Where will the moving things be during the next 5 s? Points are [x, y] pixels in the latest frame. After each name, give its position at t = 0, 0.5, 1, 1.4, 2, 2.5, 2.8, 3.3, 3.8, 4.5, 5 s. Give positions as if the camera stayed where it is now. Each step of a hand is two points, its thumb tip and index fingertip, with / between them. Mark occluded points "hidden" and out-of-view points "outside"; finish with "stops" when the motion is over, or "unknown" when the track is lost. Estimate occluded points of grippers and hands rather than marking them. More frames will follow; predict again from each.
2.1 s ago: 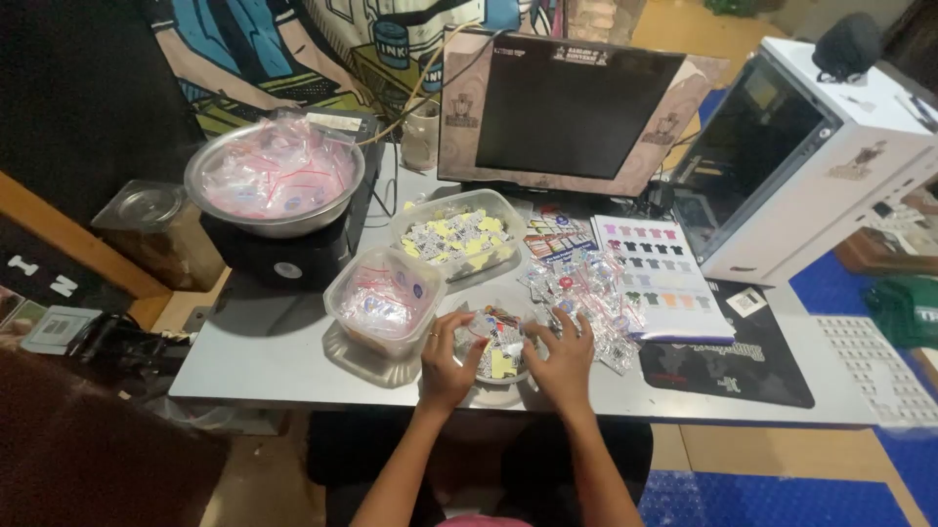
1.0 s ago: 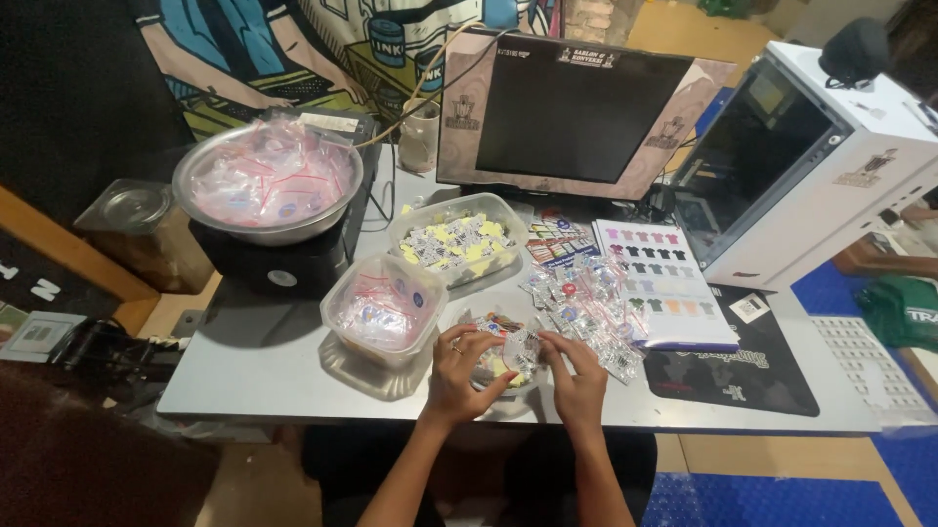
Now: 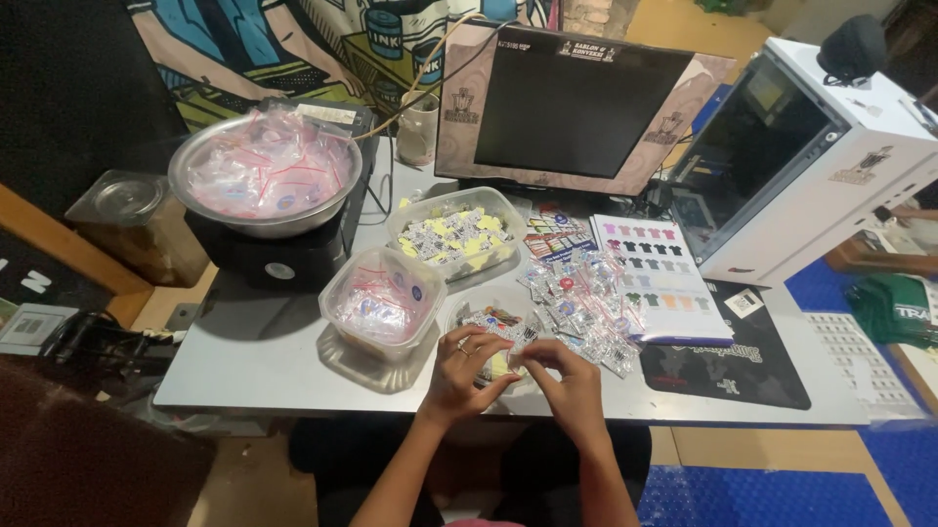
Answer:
small clear zip bag: [501, 362] [503, 364] [503, 361] [504, 363] [480, 355] [479, 360] [480, 360] [487, 358] [493, 356] [497, 361] [501, 362]
left hand: [520, 374]/[508, 345] [519, 377]/[513, 350] [518, 376]/[510, 346] [518, 377]/[513, 350] [501, 365]/[481, 336] [503, 370]/[480, 337] [502, 371]/[479, 338] [510, 371]/[486, 338] [515, 372]/[494, 338] [518, 374]/[505, 343] [520, 377]/[510, 346]
right hand: [525, 361]/[524, 356] [513, 365]/[523, 331] [509, 364]/[516, 336] [508, 369]/[504, 355] [515, 334]/[513, 323] [482, 373]/[486, 360] [489, 370]/[481, 354] [510, 339]/[524, 344] [527, 333]/[526, 333] [524, 363]/[521, 352] [512, 363]/[516, 353]

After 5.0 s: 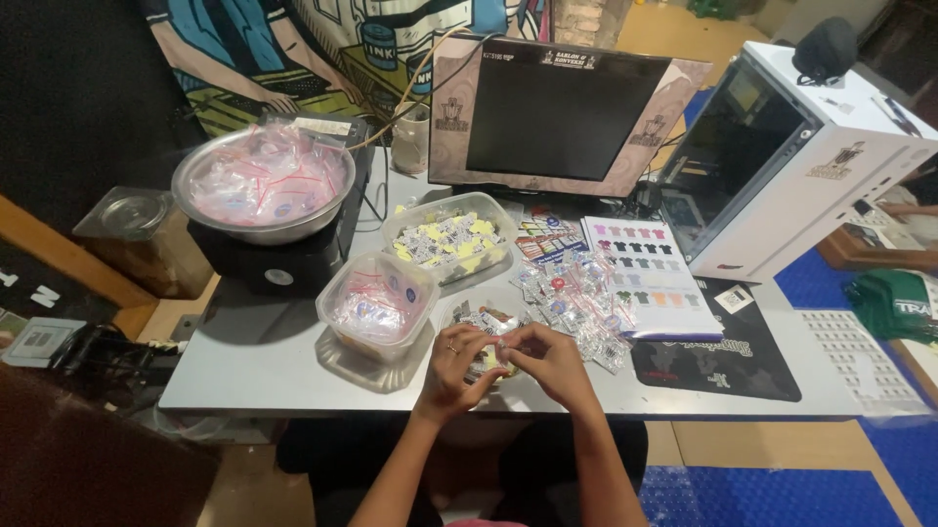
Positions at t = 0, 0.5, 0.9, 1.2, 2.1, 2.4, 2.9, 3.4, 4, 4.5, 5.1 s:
small clear zip bag: [488, 356] [491, 358] [491, 355] [491, 354] [492, 337] [492, 335] [496, 338] [496, 338] [490, 353] [469, 349] [475, 347]
left hand: [507, 370]/[496, 340] [508, 372]/[500, 341] [508, 370]/[498, 339] [508, 372]/[500, 342] [484, 354]/[479, 324] [481, 348]/[468, 324] [486, 349]/[471, 329] [493, 353]/[478, 330] [508, 377]/[500, 343] [488, 363]/[463, 331] [495, 357]/[468, 325]
right hand: [499, 356]/[503, 346] [493, 361]/[510, 339] [503, 355]/[508, 332] [494, 364]/[498, 344] [510, 355]/[512, 325] [513, 357]/[516, 326] [512, 362]/[516, 333] [514, 362]/[516, 331] [497, 360]/[495, 335] [489, 353]/[482, 343] [495, 339]/[494, 334]

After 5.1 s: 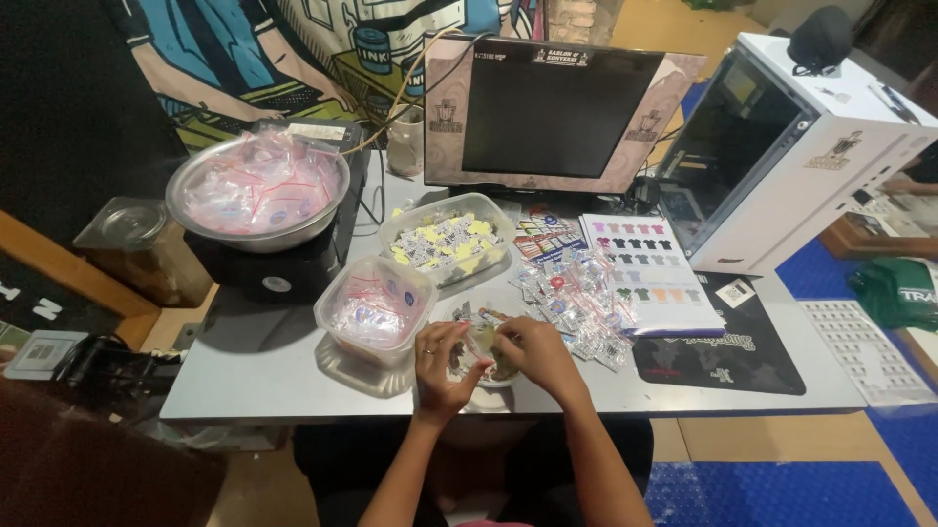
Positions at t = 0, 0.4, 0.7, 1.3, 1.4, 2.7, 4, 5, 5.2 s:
small clear zip bag: [473, 350] [476, 349] [478, 348] [483, 350] [484, 351] [492, 353] [491, 338] [489, 345] [486, 351]
left hand: [495, 359]/[466, 327] [496, 359]/[469, 325] [500, 362]/[476, 328] [503, 362]/[484, 332] [503, 362]/[485, 332] [509, 372]/[499, 343] [479, 343]/[473, 325] [509, 373]/[486, 332] [506, 374]/[495, 340]
right hand: [495, 341]/[494, 335] [511, 330]/[517, 325] [519, 330]/[535, 340] [504, 346]/[512, 332] [499, 349]/[503, 339] [499, 357]/[501, 330] [511, 352]/[514, 324] [500, 351]/[501, 322] [495, 357]/[490, 327]

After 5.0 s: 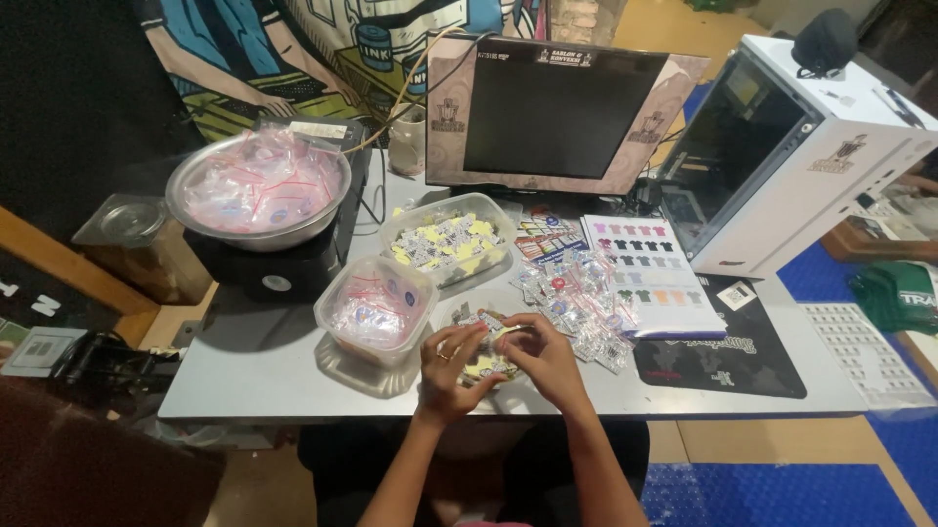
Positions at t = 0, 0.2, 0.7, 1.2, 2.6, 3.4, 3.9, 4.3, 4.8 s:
small clear zip bag: [490, 347] [487, 353] [473, 349] [470, 344] [483, 349] [486, 355] stops
left hand: [509, 375]/[487, 333] [506, 376]/[495, 342] [496, 363]/[471, 332] [494, 351]/[471, 323] [503, 360]/[488, 333] [506, 369]/[495, 341] stops
right hand: [501, 353]/[502, 324] [495, 359]/[491, 329] [518, 345]/[507, 332] [508, 373]/[495, 351] [518, 354]/[513, 341] [497, 356]/[505, 332] [488, 365]/[491, 339] [495, 363]/[495, 339] [494, 358]/[494, 333]

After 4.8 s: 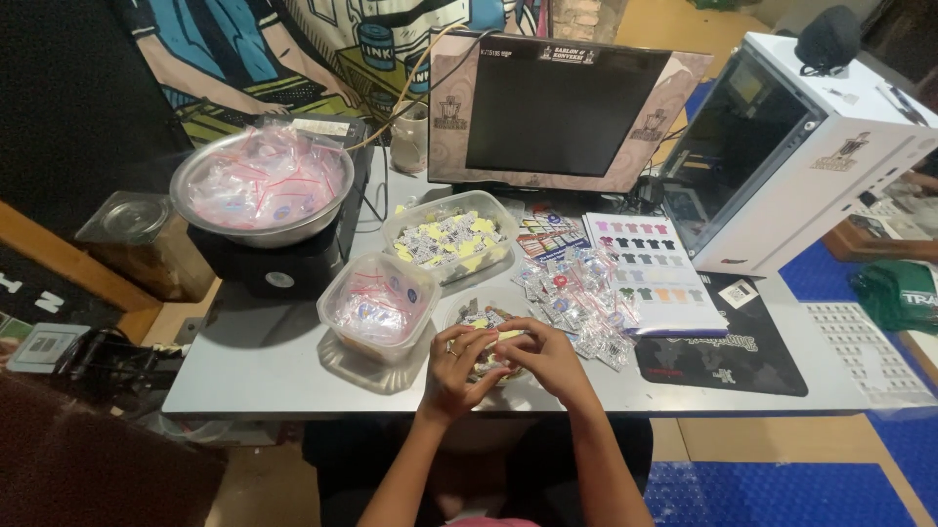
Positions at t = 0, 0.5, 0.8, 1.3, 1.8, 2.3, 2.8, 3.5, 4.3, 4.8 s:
small clear zip bag: [491, 351] [476, 344] [474, 343] [478, 342] [482, 344] [485, 348] [489, 350] [492, 333] stops
left hand: [510, 368]/[496, 338] [496, 356]/[473, 323] [498, 355]/[471, 321] [500, 354]/[476, 322] [502, 355]/[485, 327] [503, 360]/[490, 332] [505, 365]/[498, 338] [473, 346]/[463, 317] [480, 347]/[468, 322] [481, 347]/[472, 326]
right hand: [496, 353]/[495, 329] [505, 347]/[507, 339] [506, 355]/[505, 349] [513, 329]/[506, 315] [512, 332]/[516, 325] [503, 348]/[504, 337] [495, 350]/[508, 338] [509, 341]/[518, 321] [509, 348]/[514, 329] [509, 355]/[514, 328]

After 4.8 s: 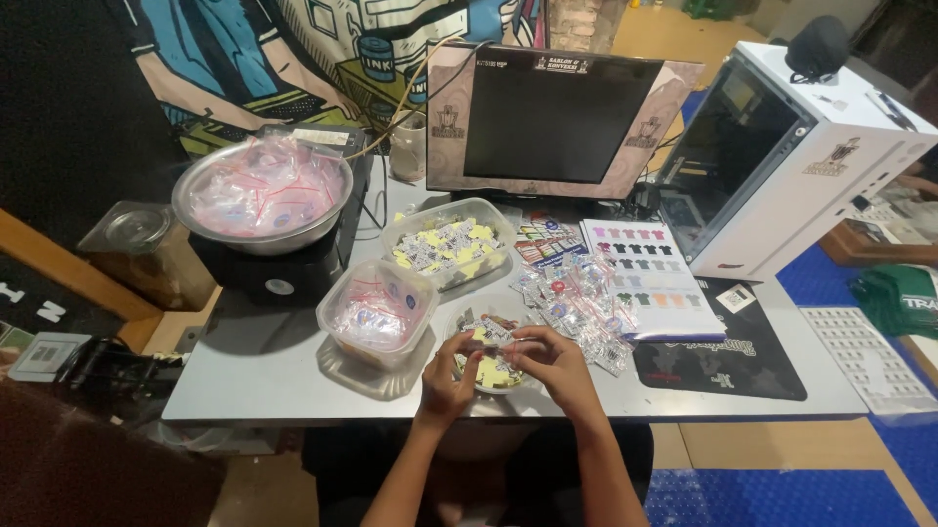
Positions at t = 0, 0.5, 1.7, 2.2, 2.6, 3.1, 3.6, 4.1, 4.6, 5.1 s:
small printed sticker: hidden hidden hidden hidden [522, 335] [514, 337] [507, 354] [500, 354] hidden hidden
left hand: [479, 353]/[471, 332] [476, 349]/[463, 328] [500, 365]/[474, 332] [502, 373]/[478, 342] [506, 373]/[487, 337] [504, 371]/[487, 336] [504, 368]/[487, 335] [505, 373]/[491, 341] [505, 376]/[499, 345] [508, 375]/[499, 343]
right hand: [507, 360]/[512, 333] [501, 365]/[515, 342] [510, 365]/[517, 345] [515, 354]/[509, 343] [527, 339]/[522, 318] [515, 344]/[524, 331] [513, 360]/[514, 349] [507, 354]/[510, 346] [496, 368]/[508, 341] [500, 363]/[504, 332]

